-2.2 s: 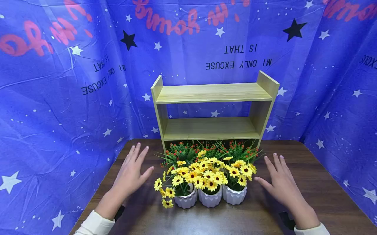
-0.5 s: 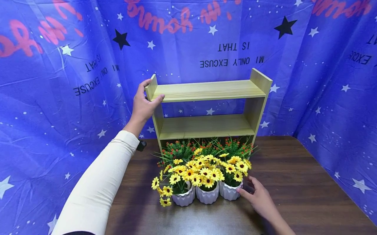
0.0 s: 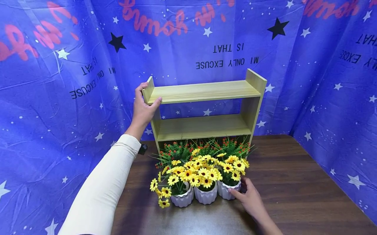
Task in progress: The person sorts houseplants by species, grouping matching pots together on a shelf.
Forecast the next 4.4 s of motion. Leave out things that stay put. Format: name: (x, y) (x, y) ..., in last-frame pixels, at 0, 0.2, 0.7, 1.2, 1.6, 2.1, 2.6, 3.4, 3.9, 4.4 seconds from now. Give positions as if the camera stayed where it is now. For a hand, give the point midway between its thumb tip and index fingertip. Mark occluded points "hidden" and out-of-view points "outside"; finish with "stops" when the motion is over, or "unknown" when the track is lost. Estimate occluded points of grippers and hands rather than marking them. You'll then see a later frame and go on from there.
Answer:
yellow daisies in white ribbed pot: (230, 178) (230, 178) (230, 178) (230, 178) (230, 179) (231, 178) (231, 177) (239, 155) (242, 129) (247, 112)
right hand: (235, 185) (234, 183) (234, 183) (233, 183) (233, 183) (233, 183) (233, 183) (243, 162) (246, 136) (250, 118)

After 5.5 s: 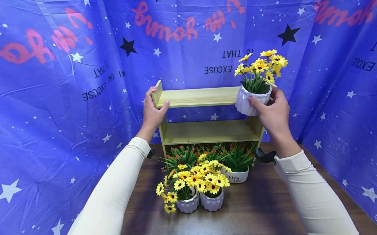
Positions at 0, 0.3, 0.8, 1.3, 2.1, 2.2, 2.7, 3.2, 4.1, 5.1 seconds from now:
yellow daisies in white ribbed pot: (256, 85) (253, 81) (249, 76) (245, 73) stops
right hand: (259, 92) (258, 88) (254, 84) (249, 80) (249, 78) (252, 79) (252, 116) (241, 161) (220, 195) (214, 195)

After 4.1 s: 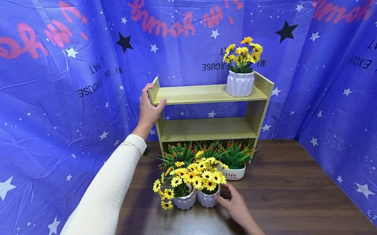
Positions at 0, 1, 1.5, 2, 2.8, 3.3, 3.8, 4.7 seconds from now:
yellow daisies in white ribbed pot: (208, 182) (208, 182) (208, 183) (209, 182) (215, 172) (224, 153) (226, 120) (217, 82)
right hand: (217, 192) (211, 192) (211, 192) (212, 189) (220, 180) (228, 163) (230, 130) (221, 91)

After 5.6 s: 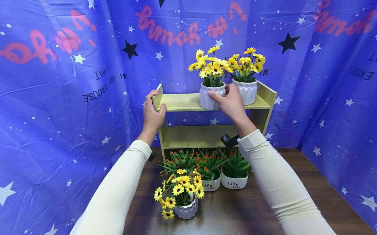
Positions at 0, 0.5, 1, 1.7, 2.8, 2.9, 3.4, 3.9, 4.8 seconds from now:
right hand: (217, 90) (217, 87) (216, 86) (220, 87) (234, 157) (236, 159) (231, 169) (208, 189) (195, 204)

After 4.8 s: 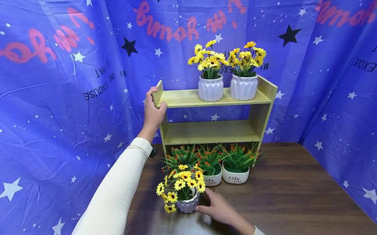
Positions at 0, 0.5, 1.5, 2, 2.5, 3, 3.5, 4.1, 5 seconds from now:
yellow daisies with drooping stems in white ribbed pot: (185, 190) (184, 190) (174, 189) (174, 188) (174, 187) (177, 183) (186, 168) (196, 132) (190, 92)
right hand: (197, 199) (193, 197) (179, 194) (177, 195) (179, 194) (183, 189) (191, 175) (201, 139) (195, 97)

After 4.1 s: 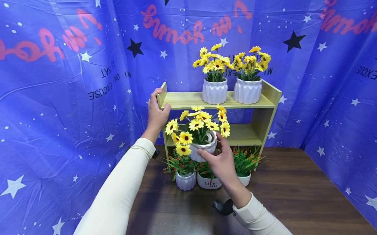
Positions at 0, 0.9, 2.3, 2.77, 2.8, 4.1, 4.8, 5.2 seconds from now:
yellow daisies with drooping stems in white ribbed pot: (200, 134) (195, 94) (183, 82) stops
right hand: (205, 141) (200, 99) (189, 88) (209, 104) (212, 106) (257, 175) (246, 174) (246, 174)

